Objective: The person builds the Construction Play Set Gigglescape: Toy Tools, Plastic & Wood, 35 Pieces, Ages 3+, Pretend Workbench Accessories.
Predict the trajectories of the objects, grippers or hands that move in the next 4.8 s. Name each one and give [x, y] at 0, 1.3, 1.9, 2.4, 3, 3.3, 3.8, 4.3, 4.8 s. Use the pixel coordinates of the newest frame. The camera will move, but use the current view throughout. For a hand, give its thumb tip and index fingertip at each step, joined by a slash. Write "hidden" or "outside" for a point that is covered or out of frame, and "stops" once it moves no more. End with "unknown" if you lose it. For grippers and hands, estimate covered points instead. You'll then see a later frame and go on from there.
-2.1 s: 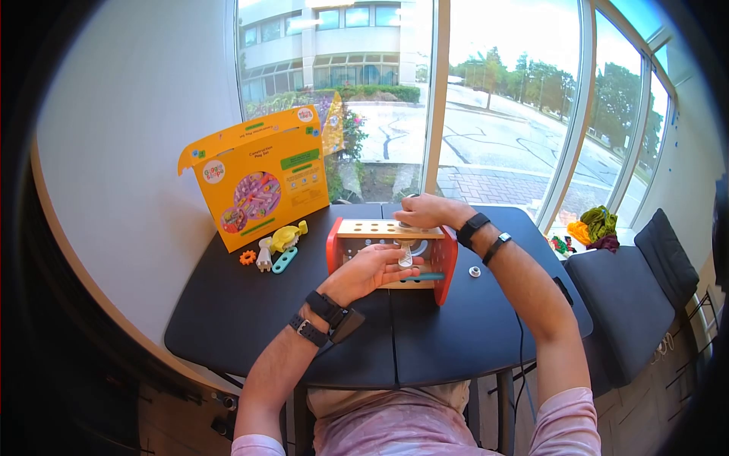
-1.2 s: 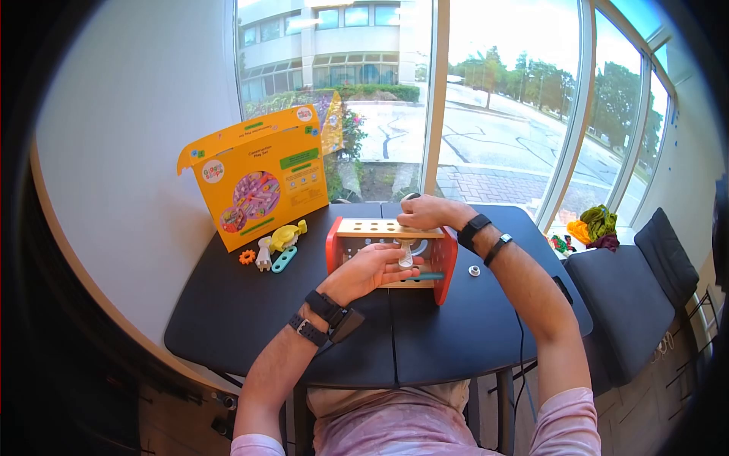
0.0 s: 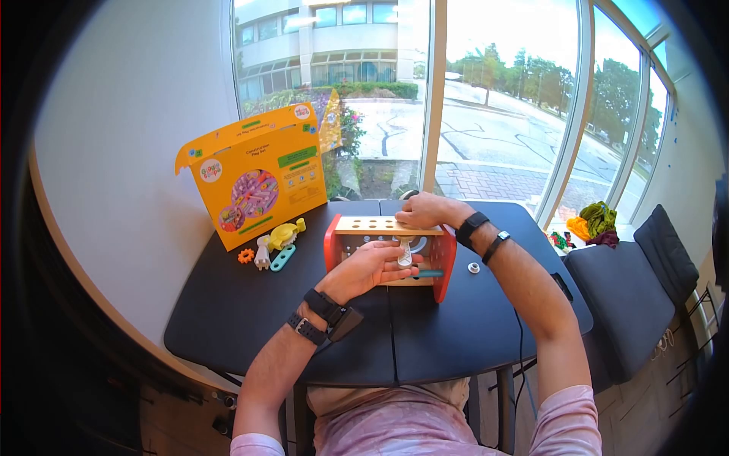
gray toy wrench: [406, 254] [408, 258] [420, 273] [514, 270] [506, 279] [514, 284] stops
dark gray toy screw: hidden hidden [408, 220] [408, 220] [408, 220] [408, 220] [409, 218] [412, 258] [409, 263]
left hand: [402, 248]/[409, 247] [401, 248]/[410, 249] [409, 283]/[418, 274] [427, 282]/[434, 277] [339, 218]/[339, 213] [328, 220]/[330, 219] [329, 232]/[341, 237] [346, 274]/[345, 240] [344, 280]/[336, 242]
right hand: [395, 217]/[410, 220] [396, 218]/[407, 219] [444, 239]/[452, 238] [459, 273]/[455, 260] [501, 280]/[507, 276] [475, 246]/[478, 256] [454, 230]/[443, 241] [446, 270]/[443, 234] [444, 274]/[443, 239]

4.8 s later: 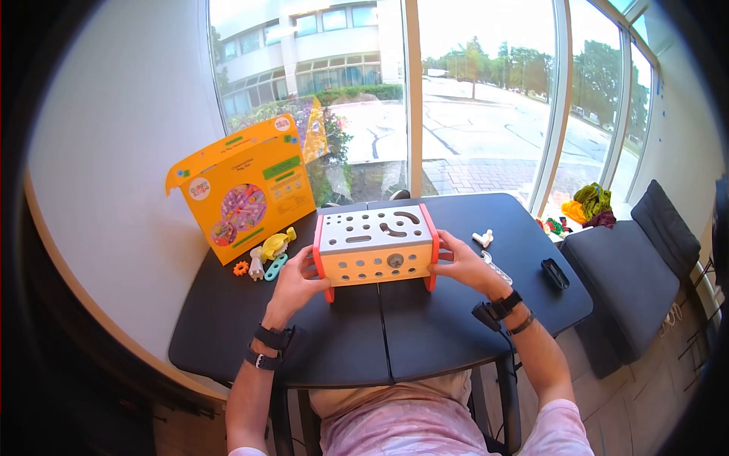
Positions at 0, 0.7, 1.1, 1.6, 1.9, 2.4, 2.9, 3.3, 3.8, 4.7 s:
orange toy gear: [240, 268] [240, 268] hidden hidden hidden [235, 277] [229, 293] [235, 295] [310, 265] [337, 266]
white toy bolt: [478, 238] [478, 238] [478, 238] [477, 237] [478, 243] [500, 260] [502, 270] [472, 284] [402, 303] [343, 286]
left hand: [331, 282]/[322, 247] [282, 273]/[279, 258] [253, 271]/[248, 260] [253, 265]/[251, 250] [247, 270]/[246, 265] [232, 285]/[233, 277] [233, 299]/[222, 291] [245, 302]/[233, 292] [306, 270]/[306, 262] [330, 275]/[330, 263]
right hand: [428, 269]/[425, 234] [464, 265]/[458, 251] [483, 258]/[478, 242] [480, 255]/[476, 240] [484, 253]/[481, 248] [504, 260]/[498, 260] [505, 276]/[506, 273] [477, 298]/[473, 288] [416, 320]/[406, 309] [342, 288]/[342, 281]

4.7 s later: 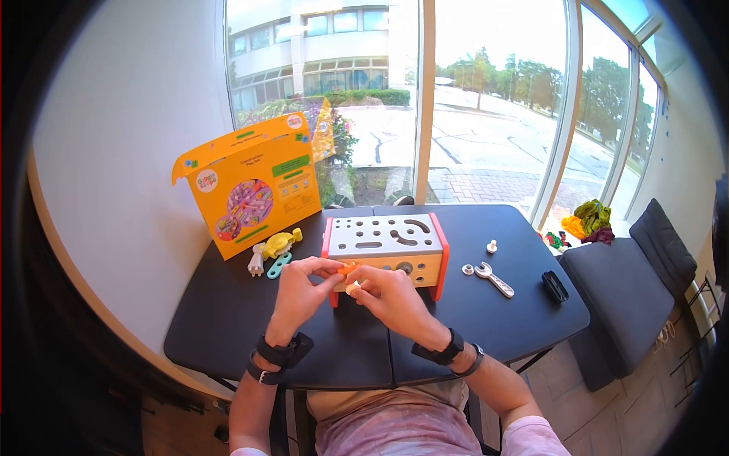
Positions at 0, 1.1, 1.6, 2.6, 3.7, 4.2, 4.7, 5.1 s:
white toy bolt: [491, 246] [491, 246] [491, 246] [488, 245] [436, 228] stops
small pale toy nut: [467, 269] [467, 269] [467, 269] [467, 269] [433, 234] stops
left hand: [340, 277]/[340, 265] [327, 275]/[342, 248] [345, 288]/[349, 250] stops
right hand: [353, 291]/[353, 283] [354, 283]/[370, 246] [363, 282]/[374, 247] [491, 246]/[486, 241] [436, 228]/[433, 222] [427, 228]/[446, 232] [434, 222]/[441, 227] [433, 228]/[441, 227]

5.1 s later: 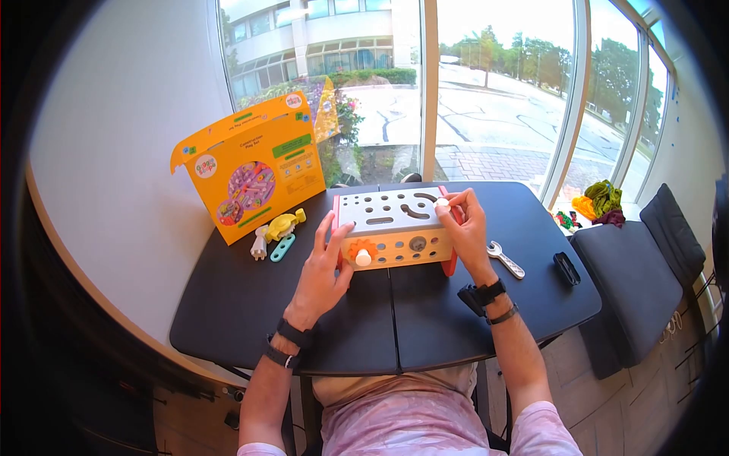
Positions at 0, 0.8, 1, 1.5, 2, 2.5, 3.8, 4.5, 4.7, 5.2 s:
yellow toy saw with gray base: [278, 229] [278, 229] [278, 229] [278, 229] [278, 229] [278, 229] [278, 229] [282, 226] [279, 226] [275, 214]
left hand: [344, 265]/[351, 226] [344, 265]/[352, 225] [344, 264]/[351, 225] [343, 264]/[352, 226] [343, 264]/[352, 225] [344, 265]/[352, 226] [344, 265]/[351, 225] [276, 236]/[267, 218] [269, 241]/[258, 230] [268, 234]/[259, 242]
right hand: [440, 205]/[448, 205] [439, 213]/[442, 198] [442, 208]/[446, 197] [441, 212]/[444, 199] [439, 212]/[444, 203] [437, 212]/[445, 205] [436, 215]/[447, 201] [430, 222]/[441, 197] stops

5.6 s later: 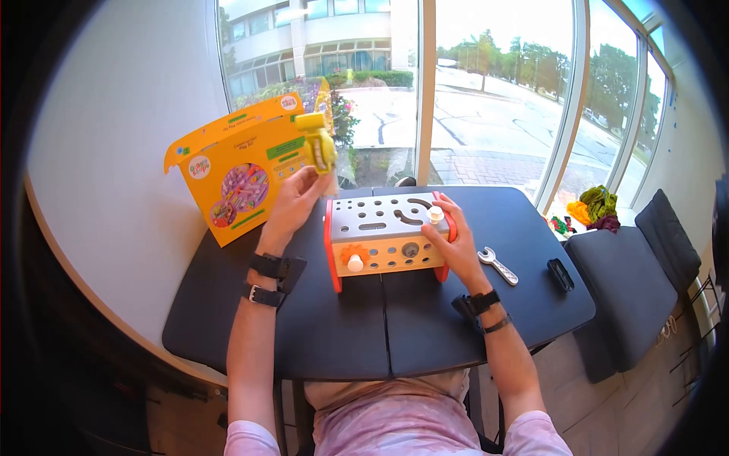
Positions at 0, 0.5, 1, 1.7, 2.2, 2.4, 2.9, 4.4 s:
dark gray toy screw: [410, 250] [410, 250] [410, 250] [410, 250] [410, 250] [410, 250] [410, 250] [419, 224]
orange toy gear: [354, 256] [354, 256] [354, 256] [354, 256] [354, 256] [354, 256] [354, 256] [382, 250]
white toy bolt: [355, 263] [355, 263] [355, 263] [355, 263] [355, 263] [355, 263] [355, 263] [388, 253]
white toy bolt: [435, 212] [435, 212] [435, 212] [435, 212] [435, 212] [435, 212] [435, 212] [425, 185]
small pale toy nut: [434, 219] [434, 219] [434, 219] [434, 219] [434, 219] [434, 219] [434, 219] [425, 192]
yellow toy saw with gray base: [318, 146] [339, 179] [335, 179] [336, 184] [336, 183] [336, 184] [337, 185] [351, 183]
left hand: [328, 176]/[331, 176] [343, 194]/[345, 184] [340, 196]/[342, 187] [338, 203]/[341, 195] [340, 202]/[343, 195] [339, 203]/[343, 196] [327, 204]/[340, 197] [338, 211]/[334, 213]

